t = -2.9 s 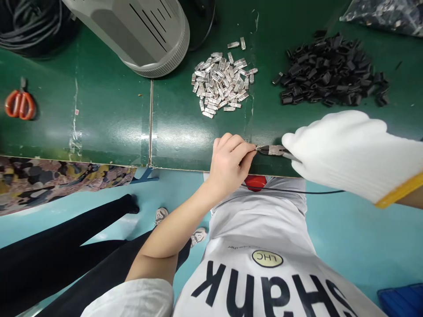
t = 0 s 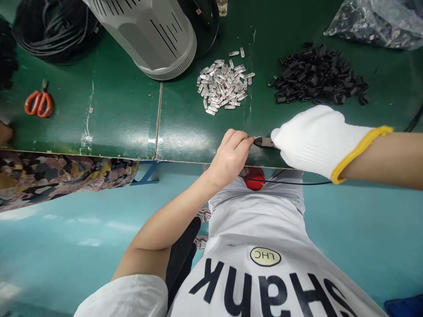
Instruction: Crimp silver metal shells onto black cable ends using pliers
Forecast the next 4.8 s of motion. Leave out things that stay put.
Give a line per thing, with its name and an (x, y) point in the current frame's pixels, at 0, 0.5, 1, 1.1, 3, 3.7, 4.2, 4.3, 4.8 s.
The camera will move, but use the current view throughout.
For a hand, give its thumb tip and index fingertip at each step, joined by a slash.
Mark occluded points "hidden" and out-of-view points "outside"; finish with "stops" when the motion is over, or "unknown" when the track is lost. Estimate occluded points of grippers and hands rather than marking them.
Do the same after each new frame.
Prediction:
metal pliers: hidden (266, 144) (267, 139) (268, 140) (256, 126) (244, 131) (246, 134) (247, 135) (251, 140)
black cable with silver connector: (297, 183) (297, 186) (297, 185) (298, 186) (295, 193) (283, 194) (289, 194) (292, 195) (307, 212)
left hand: (247, 145)/(257, 141) (248, 143)/(256, 142) (247, 141)/(254, 139) (246, 140)/(253, 139) (224, 128)/(225, 126) (223, 129)/(224, 128) (226, 131)/(224, 132) (227, 131)/(224, 132) (227, 126)/(231, 115)

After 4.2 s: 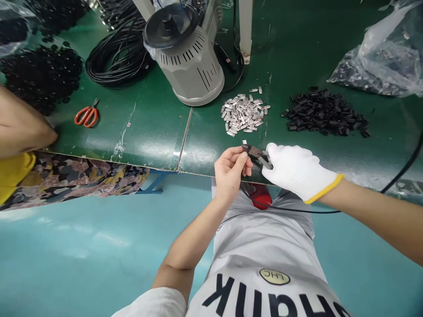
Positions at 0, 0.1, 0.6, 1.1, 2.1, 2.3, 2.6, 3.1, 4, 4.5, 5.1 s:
metal pliers: (263, 154) (264, 155) (268, 159) (272, 160) (272, 164) (270, 164) (271, 158) (275, 158) (292, 159) (297, 163) (293, 172)
black cable with silver connector: (305, 210) (308, 212) (324, 228) (331, 231) (332, 223) (333, 221) (333, 219) (336, 215) (323, 207) (310, 207) (306, 205)
left hand: (250, 151)/(245, 152) (251, 151)/(246, 152) (254, 148)/(255, 139) (263, 149)/(256, 148) (264, 155)/(255, 153) (261, 154)/(253, 153) (260, 151)/(253, 149) (267, 154)/(263, 144) (279, 162)/(275, 165) (272, 162)/(271, 168) (274, 174)/(275, 180)

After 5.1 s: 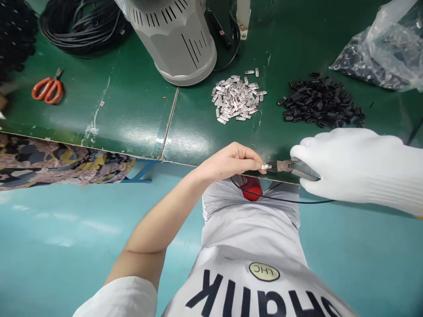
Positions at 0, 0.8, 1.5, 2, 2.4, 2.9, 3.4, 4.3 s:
metal pliers: (285, 166) (283, 167) (283, 167) (283, 167) (279, 172) (277, 165) (272, 164) (268, 146)
black cable with silver connector: (296, 202) (297, 205) (299, 209) (303, 209) (302, 214) (308, 208) (309, 210) (314, 198)
left hand: (265, 168)/(266, 174) (267, 169)/(261, 174) (270, 175)/(262, 174) (273, 169)/(262, 170) (273, 170)/(259, 173) (276, 167)/(262, 168) (268, 162)/(261, 168) (252, 141)/(256, 143)
right hand: (308, 174)/(316, 165) (298, 174)/(316, 169) unknown

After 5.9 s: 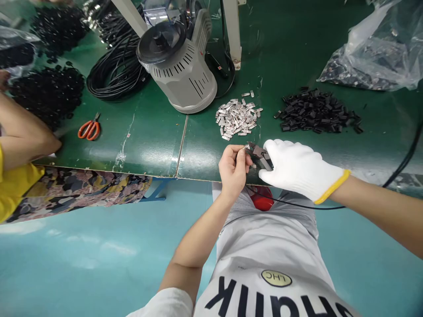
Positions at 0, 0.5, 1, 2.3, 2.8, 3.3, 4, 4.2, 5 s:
black cable with silver connector: (309, 207) (305, 209) (304, 210) (334, 216) (335, 217) (327, 218) (281, 212) (299, 213) (383, 210)
left hand: (247, 147)/(246, 153) (239, 147)/(240, 153) (239, 148)/(240, 154) (250, 151)/(250, 157) (254, 152)/(254, 157) (254, 153)/(255, 156) (253, 155)/(259, 163) (253, 155)/(259, 161) (253, 155)/(258, 157)

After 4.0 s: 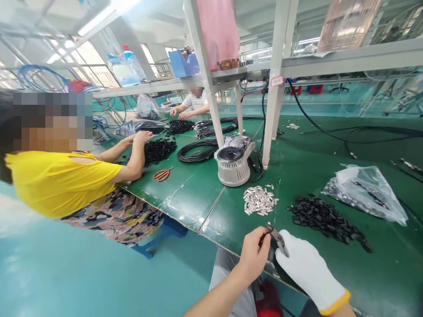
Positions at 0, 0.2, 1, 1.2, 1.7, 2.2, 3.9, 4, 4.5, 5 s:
metal pliers: (277, 237) (277, 237) (277, 237) (277, 237) (277, 237) (277, 238) (283, 245) (285, 247) (339, 258) (303, 251)
black cable with silver connector: (291, 313) outside outside outside outside outside (284, 314) outside outside outside
left hand: (269, 235)/(273, 244) (269, 235)/(273, 242) (268, 234)/(273, 239) (268, 235)/(273, 239) (269, 235)/(273, 236) (268, 234)/(273, 235) (268, 238)/(274, 243) (268, 236)/(274, 239) (271, 235)/(272, 235) (276, 241)/(279, 245)

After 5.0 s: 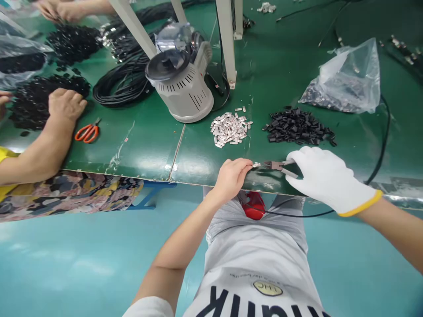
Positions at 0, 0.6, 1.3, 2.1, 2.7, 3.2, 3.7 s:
metal pliers: (276, 166) (270, 168) (272, 174) (275, 173) (271, 172) (269, 176) (268, 171)
black cable with silver connector: (303, 216) (297, 212) (298, 214) (297, 213) (297, 213) (296, 212) (294, 210)
left hand: (249, 165)/(253, 168) (252, 168)/(255, 172) stops
right hand: (290, 174)/(293, 162) (289, 171)/(295, 163) (289, 177)/(297, 171) (289, 180)/(305, 172) (285, 177)/(298, 168) (281, 180)/(292, 169) (282, 172)/(294, 161)

